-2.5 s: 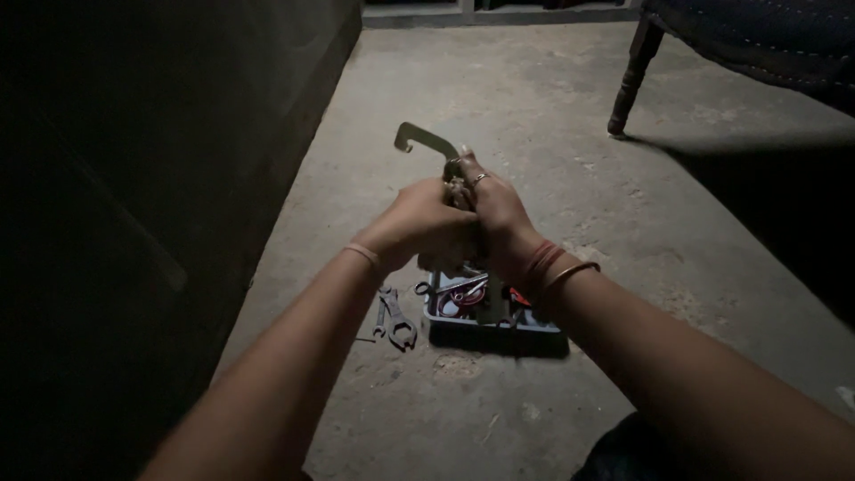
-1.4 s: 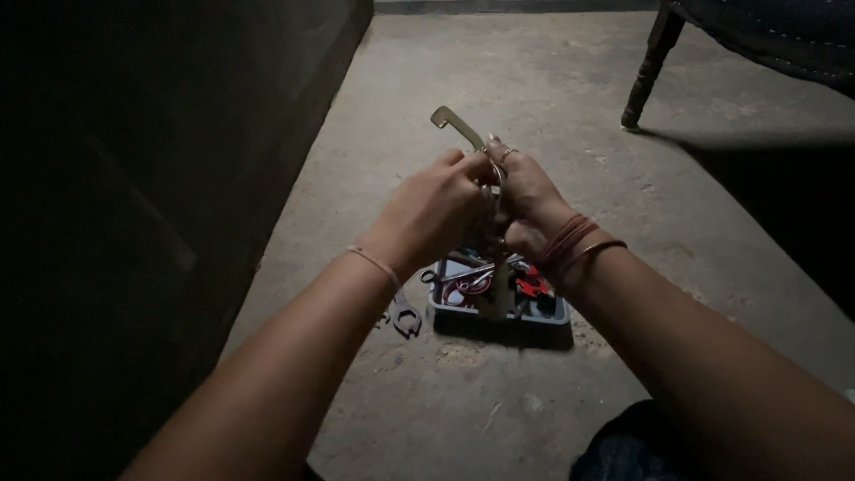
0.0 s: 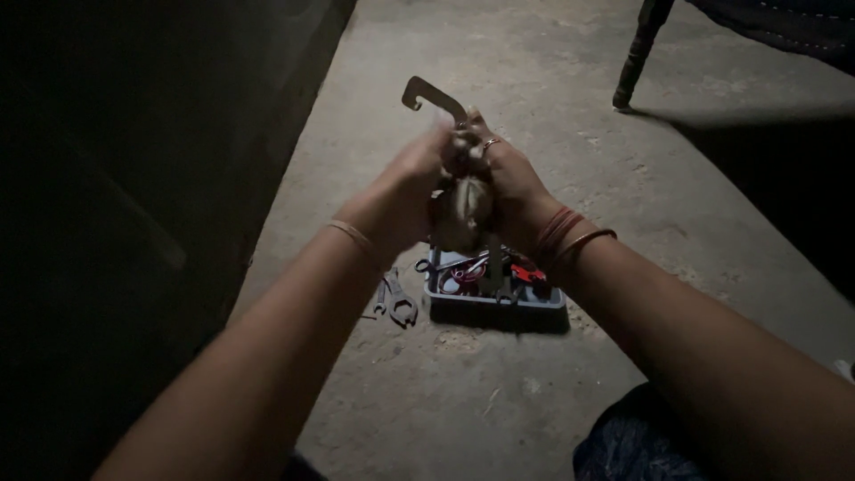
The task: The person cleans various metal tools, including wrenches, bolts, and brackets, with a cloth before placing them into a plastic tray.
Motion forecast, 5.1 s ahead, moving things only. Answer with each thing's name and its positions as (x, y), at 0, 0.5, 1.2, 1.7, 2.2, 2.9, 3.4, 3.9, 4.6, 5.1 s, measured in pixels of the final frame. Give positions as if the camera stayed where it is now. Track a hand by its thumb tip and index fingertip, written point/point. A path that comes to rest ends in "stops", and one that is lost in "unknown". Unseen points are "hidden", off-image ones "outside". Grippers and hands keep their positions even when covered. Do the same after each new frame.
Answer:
beige cleaning cloth: (462, 207) (471, 203) (476, 214) (467, 187) (467, 213) (412, 304) (330, 301) (358, 301) (355, 300) (327, 293)
brass hooked metal bracket: (481, 187) (493, 187) (492, 207) (490, 203) (519, 240) hidden hidden hidden hidden hidden
small open-ended wrench: (381, 299) (381, 299) (381, 299) (381, 299) (381, 299) (381, 299) (381, 299) (381, 299) (356, 216) (350, 217)
left hand: (450, 125)/(480, 165) (483, 217)/(494, 199) (474, 224)/(481, 212) (461, 152)/(473, 165) (450, 190)/(467, 186) (419, 280)/(423, 276) (364, 297)/(353, 294) (387, 283)/(379, 281) (386, 279)/(385, 282) (370, 287)/(364, 284)
right hand: (478, 123)/(450, 143) (501, 114)/(487, 143) (483, 137)/(460, 161) (478, 135)/(455, 159) (494, 207)/(495, 217) (441, 276)/(438, 257) (408, 304)/(420, 276) (398, 291)/(415, 271) (406, 293)/(412, 270) (404, 284)/(402, 246)

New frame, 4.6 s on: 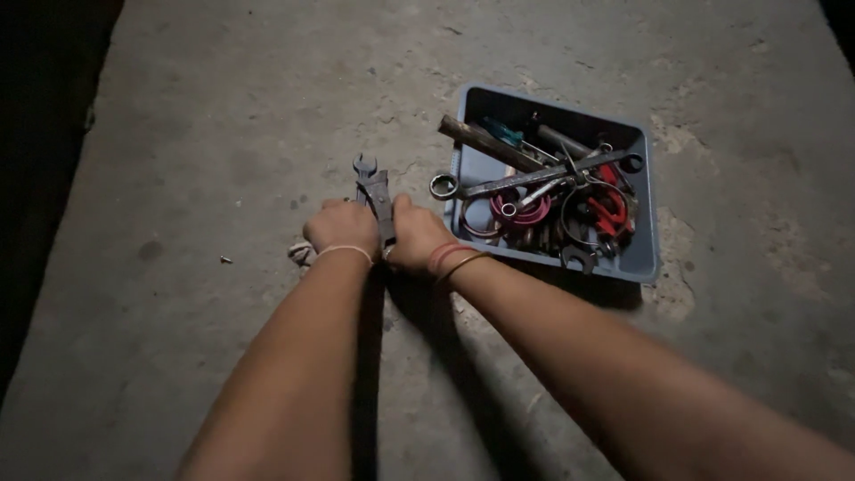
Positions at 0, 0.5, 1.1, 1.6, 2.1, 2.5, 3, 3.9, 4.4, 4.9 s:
beige cleaning cloth: (305, 253) (256, 252) (219, 85) hidden hidden hidden hidden hidden outside outside
small open-ended wrench: (362, 195) (392, 201) (494, 223) hidden hidden outside hidden hidden hidden hidden
left hand: (358, 221)/(353, 223) (334, 244)/(322, 234) (409, 218)/(400, 193) unknown
right hand: (391, 250)/(403, 212) (396, 248)/(395, 179) (495, 237)/(527, 214) unknown

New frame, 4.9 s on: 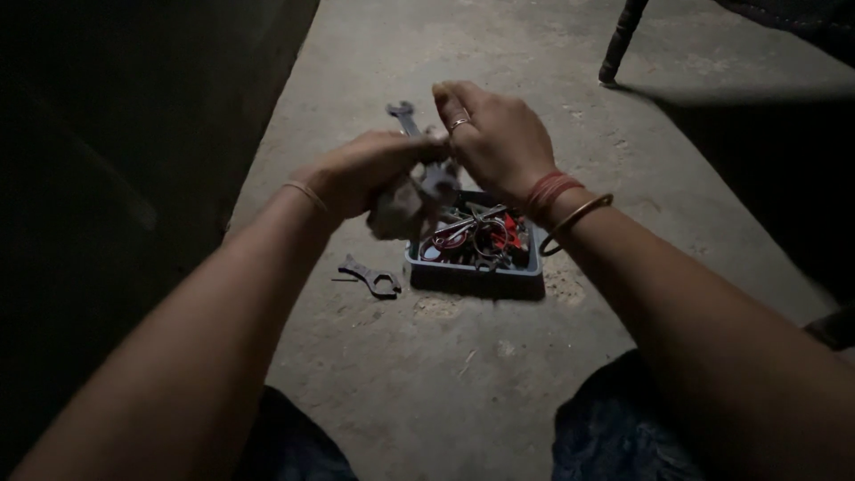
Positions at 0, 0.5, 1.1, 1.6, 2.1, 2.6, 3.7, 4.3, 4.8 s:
beige cleaning cloth: (401, 207) (362, 238) (393, 144) (436, 142) (376, 188) (398, 192) (393, 258) (416, 249) (416, 164)
small open-ended wrench: (418, 140) (441, 200) (450, 181) (459, 160) (485, 149) (514, 184) hidden hidden hidden
flat dark hex spanner: (370, 277) (370, 277) (370, 277) (370, 277) (370, 277) (370, 277) (370, 277) (382, 245) (389, 134)
left hand: (438, 132)/(444, 160) (428, 222)/(420, 214) (428, 192)/(377, 172) (457, 128)/(428, 129) (385, 151)/(362, 146) (406, 185)/(408, 173) (391, 258)/(396, 253) (408, 243)/(411, 236) (396, 116)/(403, 137)
right hand: (443, 95)/(440, 98) (467, 201)/(478, 202) (480, 191)/(499, 199) (472, 171)/(490, 178) (500, 172)/(517, 191) (517, 193)/(533, 194) (440, 211)/(441, 190) (436, 211)/(435, 192) (418, 160)/(407, 168)

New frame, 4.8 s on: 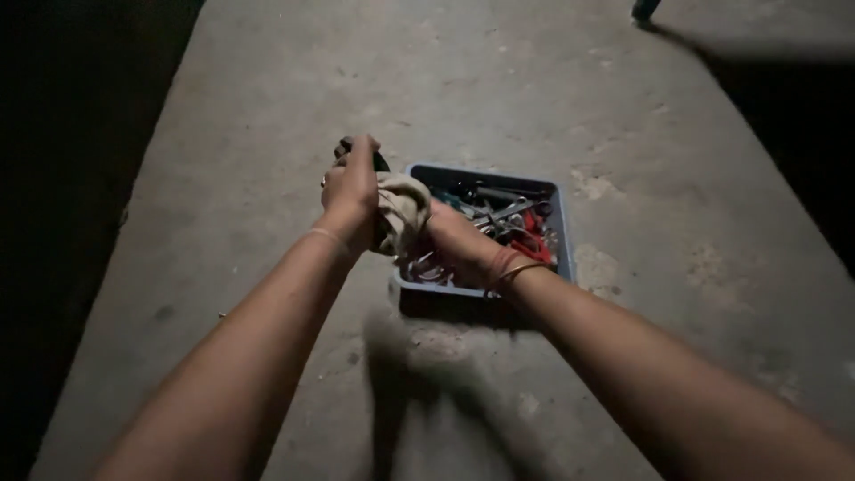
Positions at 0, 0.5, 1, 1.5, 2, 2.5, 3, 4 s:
beige cleaning cloth: (401, 211) (519, 184) (478, 222) (424, 160) (527, 180) (477, 139) (529, 194) (528, 225)
flat dark hex spanner: (358, 167) (431, 188) (451, 193) (468, 197) (509, 177) (498, 233) hidden hidden
left hand: (368, 137)/(380, 163) (526, 210)/(511, 157) (473, 168)/(454, 171) (387, 118)/(406, 134) (530, 186)/(510, 158) (463, 136)/(459, 121) (510, 183)/(513, 168) (519, 198)/(528, 191)
right hand: (406, 209)/(387, 211) (475, 190)/(435, 191) (494, 160)/(456, 208) (488, 178)/(470, 200) (527, 157)/(492, 169) (503, 171)/(464, 192) (554, 165)/(510, 167) (554, 169)/(515, 180)

